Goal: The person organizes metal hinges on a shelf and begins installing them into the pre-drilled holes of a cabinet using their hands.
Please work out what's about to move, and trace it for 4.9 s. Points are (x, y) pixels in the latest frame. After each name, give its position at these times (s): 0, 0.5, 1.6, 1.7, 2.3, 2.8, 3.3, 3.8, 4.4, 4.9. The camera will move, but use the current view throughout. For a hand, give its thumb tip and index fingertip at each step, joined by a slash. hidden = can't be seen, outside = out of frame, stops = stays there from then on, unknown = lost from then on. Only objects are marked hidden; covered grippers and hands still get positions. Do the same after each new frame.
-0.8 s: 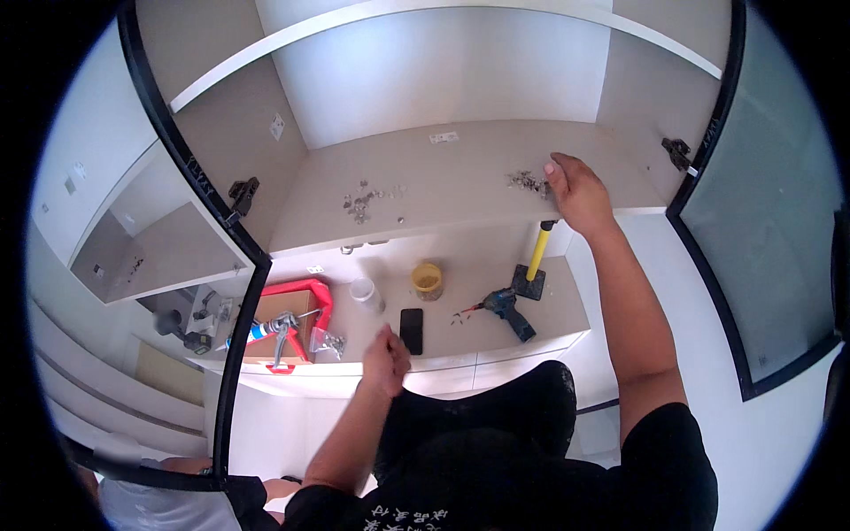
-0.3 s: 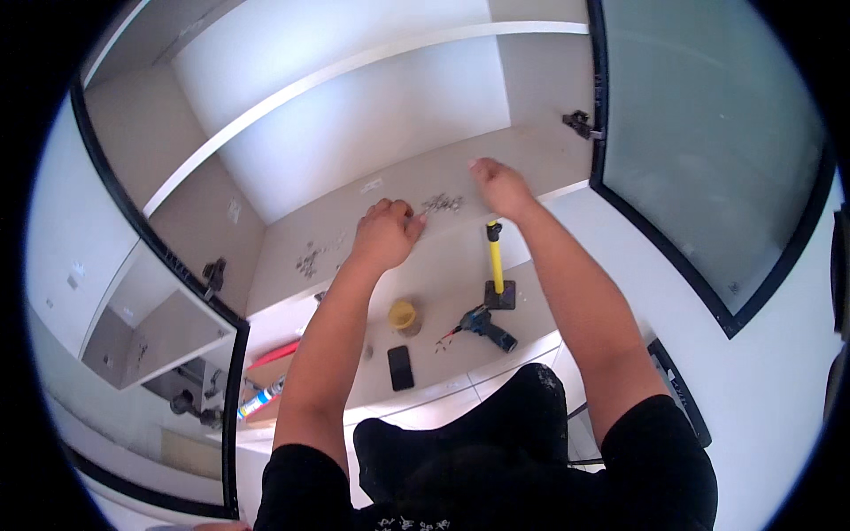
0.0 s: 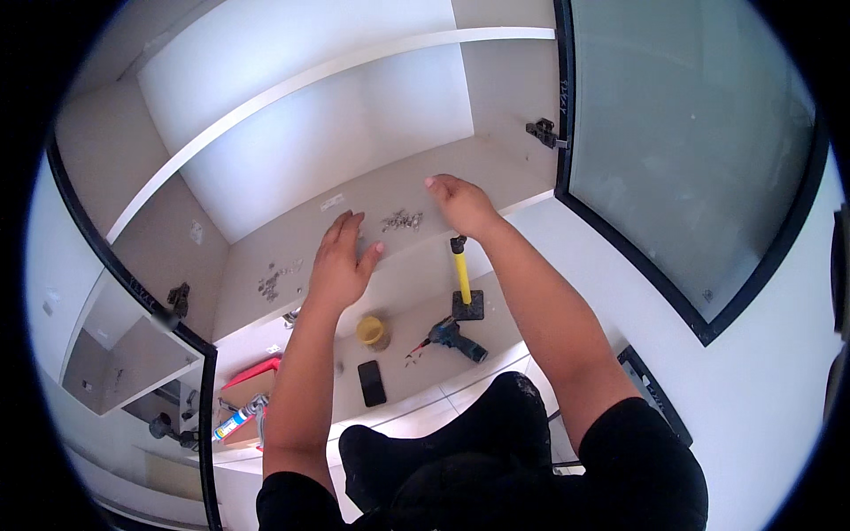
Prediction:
bunch of small metal pins and screws: (402, 220) (397, 219) (268, 281) (267, 282) hidden hidden (310, 317) (314, 354) (312, 333) hidden
left hand: (377, 247)/(358, 218) (383, 370)/(379, 343) (371, 408)/(352, 389) (370, 407)/(352, 389) (301, 325)/(322, 312) (288, 308)/(305, 285) (298, 303)/(303, 287) (300, 341)/(302, 328) (298, 309)/(302, 294) (285, 444)/(296, 460)
right hand: (425, 180)/(432, 183) (395, 228)/(415, 196) (273, 304)/(283, 253) (268, 302)/(278, 255) (264, 297)/(264, 291) (276, 301)/(276, 301) (286, 297)/(290, 308) (388, 300)/(386, 312) (293, 327)/(287, 302) (451, 366)/(448, 360)

